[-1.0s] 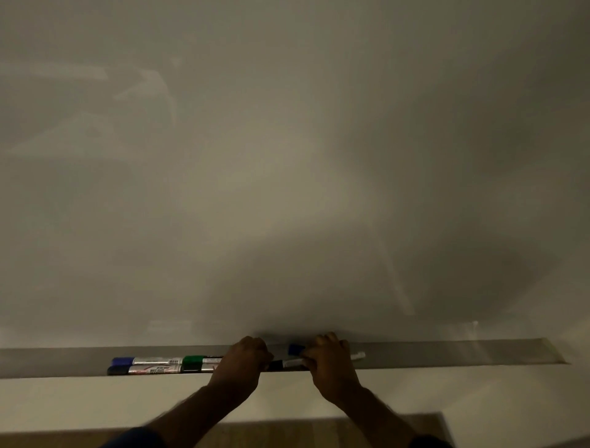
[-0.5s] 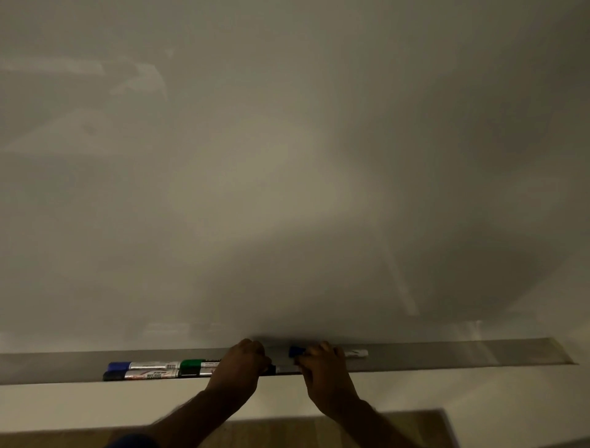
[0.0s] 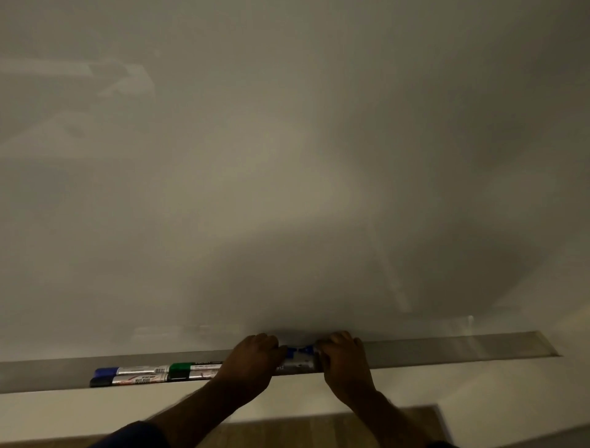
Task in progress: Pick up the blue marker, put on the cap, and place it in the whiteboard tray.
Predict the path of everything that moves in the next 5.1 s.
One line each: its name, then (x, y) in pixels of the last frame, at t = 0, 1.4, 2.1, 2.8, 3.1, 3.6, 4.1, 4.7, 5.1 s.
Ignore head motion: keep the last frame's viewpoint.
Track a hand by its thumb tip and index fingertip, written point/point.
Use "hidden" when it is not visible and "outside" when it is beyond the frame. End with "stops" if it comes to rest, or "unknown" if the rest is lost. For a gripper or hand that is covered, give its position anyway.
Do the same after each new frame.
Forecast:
blue whiteboard marker: (330, 350) (351, 352) (352, 319) (355, 196) (333, 171) (299, 181) (302, 173) (303, 189) (309, 189)
blue marker cap: (288, 352) (293, 350) (283, 335) (208, 197) (170, 170) (204, 180) (209, 169) (225, 190) (241, 184)
left hand: (275, 375)/(282, 362) (284, 351)/(283, 352) (288, 341)/(279, 338) (214, 228)/(213, 176) (179, 203)/(186, 133) (210, 209)/(223, 142) (227, 200)/(239, 166) (199, 134)/(199, 231) (217, 136)/(208, 211)
right hand: (322, 352)/(318, 350) (350, 349)/(344, 349) (352, 324)/(348, 320) (372, 205)/(344, 168) (350, 180)/(319, 143) (312, 188)/(280, 158) (315, 185)/(298, 143) (310, 194)/(295, 168) (309, 195)/(299, 179)

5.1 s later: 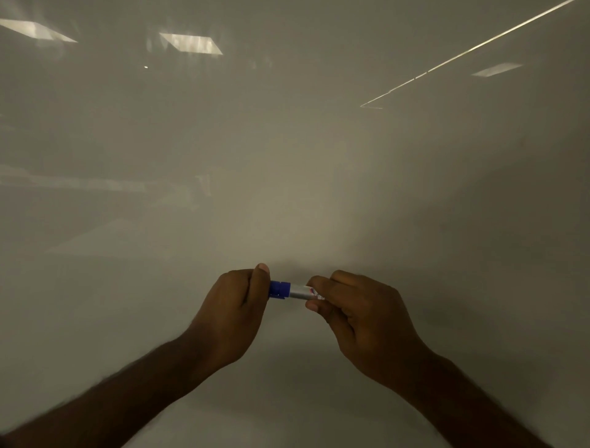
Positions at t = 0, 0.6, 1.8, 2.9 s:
blue whiteboard marker: (312, 294) (306, 334) outside outside
blue marker cap: (273, 289) (276, 334) outside outside
left hand: (264, 263)/(256, 304) (273, 316)/(268, 347) outside outside
right hand: (311, 297)/(306, 288) (301, 340)/(299, 326) outside outside

